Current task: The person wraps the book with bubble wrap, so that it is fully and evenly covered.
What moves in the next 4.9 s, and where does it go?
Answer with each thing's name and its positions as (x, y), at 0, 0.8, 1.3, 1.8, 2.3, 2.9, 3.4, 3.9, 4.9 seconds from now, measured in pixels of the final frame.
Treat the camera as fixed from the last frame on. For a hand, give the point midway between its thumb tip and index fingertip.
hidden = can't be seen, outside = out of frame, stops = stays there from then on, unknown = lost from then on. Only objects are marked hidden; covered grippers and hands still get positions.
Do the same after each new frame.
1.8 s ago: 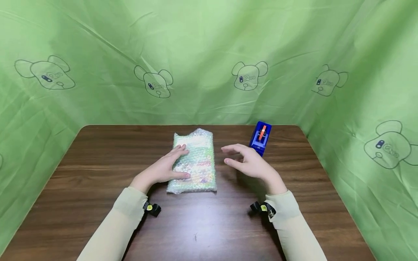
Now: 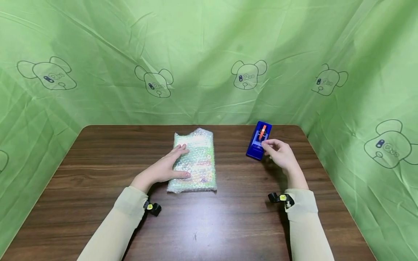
strip of clear tape: hidden (260, 141) (259, 143) (259, 147) (258, 150) stops
right hand: (263, 144) (261, 143) (259, 144) (258, 150) (259, 155) stops

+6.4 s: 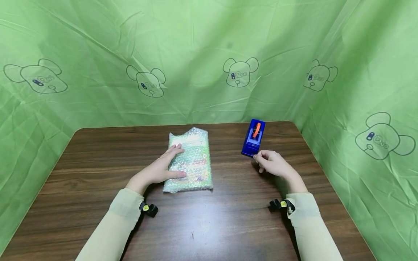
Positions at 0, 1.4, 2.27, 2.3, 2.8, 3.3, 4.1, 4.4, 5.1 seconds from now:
strip of clear tape: (253, 155) (249, 163) (236, 169) (234, 169) (217, 156) (206, 148) (194, 147) stops
right hand: (257, 161) (250, 167) (235, 173) (234, 173) (218, 161) (206, 153) (194, 152) stops

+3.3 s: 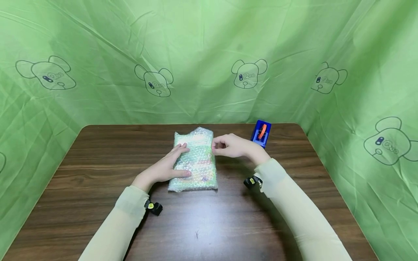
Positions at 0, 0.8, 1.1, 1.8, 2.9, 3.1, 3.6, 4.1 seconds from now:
strip of clear tape: (212, 149) (201, 147) (198, 148) (199, 149) (204, 147) (204, 147) hidden hidden
right hand: (213, 154) (200, 152) (198, 151) (198, 152) (206, 143) (205, 143) (204, 142) (210, 145)

